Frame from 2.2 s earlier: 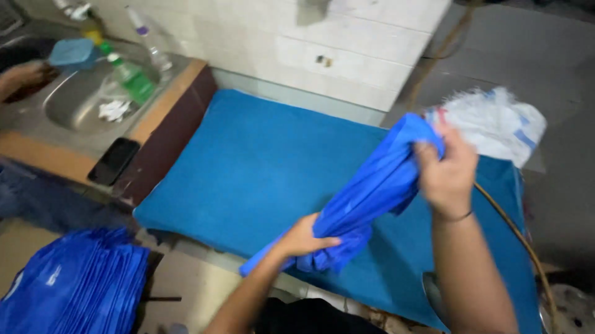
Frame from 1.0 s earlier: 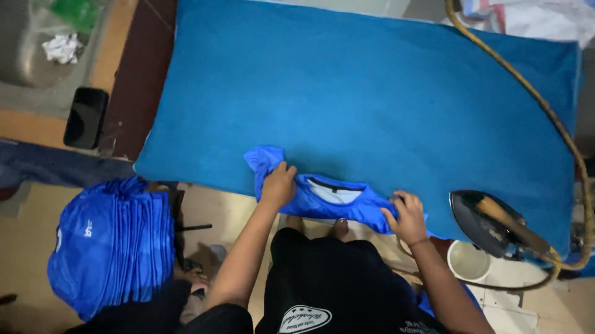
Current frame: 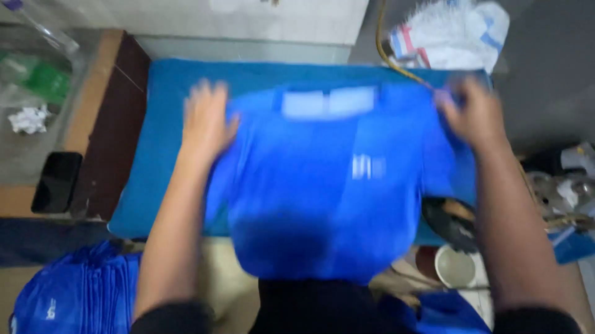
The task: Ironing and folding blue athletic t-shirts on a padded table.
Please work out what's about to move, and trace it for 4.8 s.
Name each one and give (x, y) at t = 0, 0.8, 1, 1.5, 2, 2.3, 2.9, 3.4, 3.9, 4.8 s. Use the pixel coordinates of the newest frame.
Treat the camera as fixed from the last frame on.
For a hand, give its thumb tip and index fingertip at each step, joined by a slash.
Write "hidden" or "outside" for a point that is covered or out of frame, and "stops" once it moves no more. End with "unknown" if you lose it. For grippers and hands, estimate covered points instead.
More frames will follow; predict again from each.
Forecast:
blue athletic t-shirt: (327, 181) (329, 140) (328, 150) (324, 117) (319, 134) (323, 135) (358, 125) (338, 110) (370, 100) (326, 129)
steam iron with wooden handle: (452, 221) (452, 221) (452, 221) (452, 221) (452, 221) (452, 221) (452, 221) (477, 186) (426, 189) (411, 133)
left hand: (237, 119)/(223, 94) (262, 173)/(249, 155) (254, 154)/(254, 138) (250, 82)/(246, 65) (247, 216)/(241, 218) (264, 174)/(250, 168) (399, 80)/(404, 77) (403, 221)/(421, 202) (383, 140)/(393, 121) (385, 88)/(387, 76)
right hand: (440, 100)/(454, 92) (396, 166)/(397, 153) (407, 150)/(405, 127) (416, 90)/(416, 68) (408, 204)/(414, 208) (401, 220)/(407, 223) (413, 209)/(415, 212) (475, 197)/(482, 173) (415, 198)/(416, 175) (402, 124)/(418, 109)

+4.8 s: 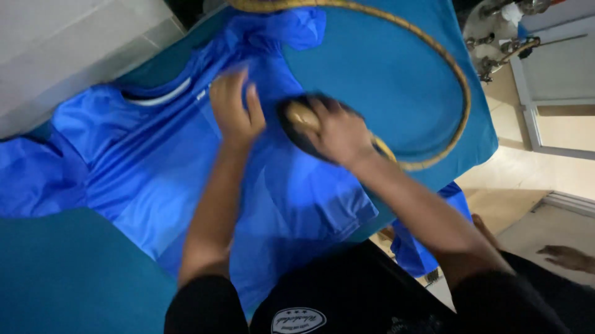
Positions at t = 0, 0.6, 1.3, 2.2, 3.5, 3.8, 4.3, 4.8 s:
blue athletic t-shirt: (200, 176) (200, 176) (231, 175) (244, 184) (200, 170) (187, 210) (198, 210) (210, 199)
steam iron with wooden handle: (316, 125) (304, 151) (349, 221) (370, 186) (216, 292) (196, 301) (88, 211) (135, 267)
left hand: (254, 86)/(246, 66) (312, 246)/(308, 240) (209, 293)/(206, 296) (226, 285)/(218, 283) (95, 141)/(91, 145) (110, 199)/(107, 209) (213, 294)/(209, 296) (221, 295)/(220, 297)
right hand: (301, 127)/(310, 94) (285, 169)/(279, 139) (356, 245)/(333, 223) (363, 191)/(369, 168) (216, 325)/(196, 302) (197, 323)/(176, 293) (60, 210)/(49, 179) (120, 275)/(111, 247)

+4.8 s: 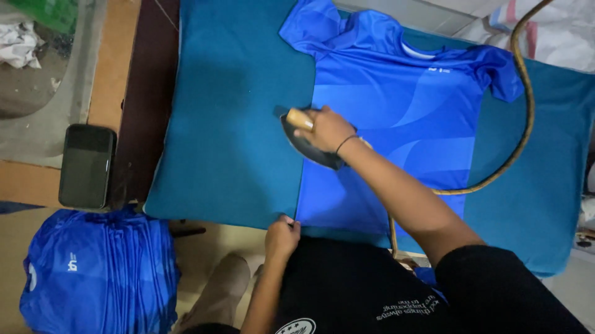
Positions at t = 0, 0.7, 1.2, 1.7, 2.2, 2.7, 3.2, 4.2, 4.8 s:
blue athletic t-shirt: (392, 137) (412, 114) (412, 114) (412, 114) (430, 136) (405, 122) (402, 111) (422, 87) (422, 87)
steam iron with wooden handle: (311, 137) (323, 202) (269, 192) (348, 227) (457, 203) (480, 197) (503, 185) (507, 178) (467, 184)
left hand: (298, 220)/(292, 223) (243, 202)/(237, 211) unknown
right hand: (297, 134)/(303, 113) (305, 224)/(307, 199) (259, 200)/(260, 197) (343, 215)/(337, 204) (460, 187)/(473, 188) (489, 179)/(504, 182) (500, 183)/(523, 182) (521, 182)/(542, 177) (471, 193)/(481, 170)

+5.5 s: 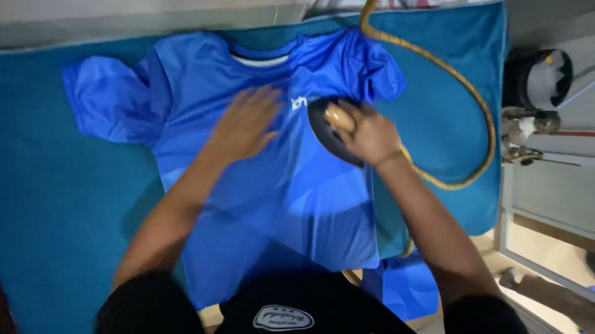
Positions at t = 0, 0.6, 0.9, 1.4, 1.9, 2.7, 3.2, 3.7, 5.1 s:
blue athletic t-shirt: (268, 162) (246, 165) (238, 175) (255, 175) (254, 178) (246, 166) (254, 171) (275, 200) (282, 196)
steam iron with wooden handle: (339, 130) (321, 235) (288, 165) (263, 216) (344, 175) (384, 152) (399, 161) (399, 161) (244, 175)
left hand: (274, 134)/(279, 100) (192, 143)/(186, 114) (170, 135)/(170, 112) (162, 123)/(166, 100) (203, 220)/(187, 193) (157, 261)/(155, 260) (166, 277)/(164, 278) (207, 309)/(198, 309) (213, 137)/(206, 130)
right hand: (334, 129)/(339, 103) (328, 252)/(311, 227) (289, 174)/(282, 146) (265, 238)/(249, 213) (344, 171)/(358, 164) (377, 155)/(402, 144) (360, 233)/(360, 233) (397, 235)/(399, 240) (236, 172)/(251, 151)

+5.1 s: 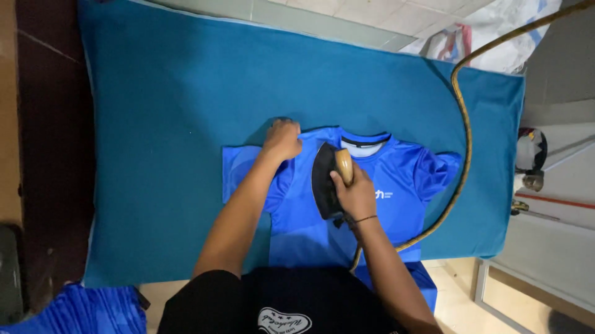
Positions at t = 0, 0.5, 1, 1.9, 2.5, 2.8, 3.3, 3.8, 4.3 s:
blue athletic t-shirt: (339, 209) (342, 213) (340, 210) (312, 233) (319, 232) (315, 234) (320, 235) (333, 231) (335, 237)
steam iron with wooden handle: (333, 181) (334, 166) (326, 143) (319, 135) stops
left hand: (301, 142)/(295, 134) (294, 137)/(295, 135) (290, 135)/(290, 132) (236, 225)/(223, 223) (227, 223)/(223, 229) (224, 226)/(212, 227) (220, 228)/(220, 216) (229, 244)/(213, 199) (229, 243)/(207, 194)
right hand: (333, 176)/(348, 162) (334, 160)/(349, 139) (331, 134)/(346, 117) (214, 199)/(207, 179) (203, 178)/(202, 175) (201, 185)/(194, 178) (210, 197)/(189, 191) (279, 240)/(275, 232) (282, 210)/(284, 202)

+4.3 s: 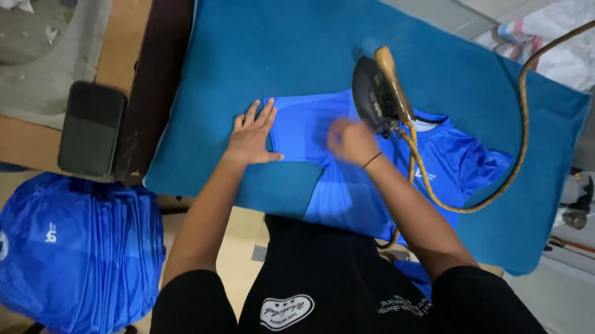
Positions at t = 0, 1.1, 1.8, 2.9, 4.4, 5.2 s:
blue athletic t-shirt: (383, 172) (366, 157) (366, 164) (370, 167) stops
steam iron with wooden handle: (379, 93) (341, 110) (327, 138) (280, 131) (261, 104) (339, 103)
left hand: (278, 161)/(273, 108) (273, 157)/(271, 105) (272, 158)/(268, 105) (297, 203)/(289, 178) (311, 223)/(311, 200) (252, 95)/(248, 87)
right hand: (337, 138)/(342, 130) (338, 102)/(342, 83) (329, 136)/(328, 113) (274, 140)/(267, 119) (250, 99)/(248, 77) (342, 95)/(354, 77)

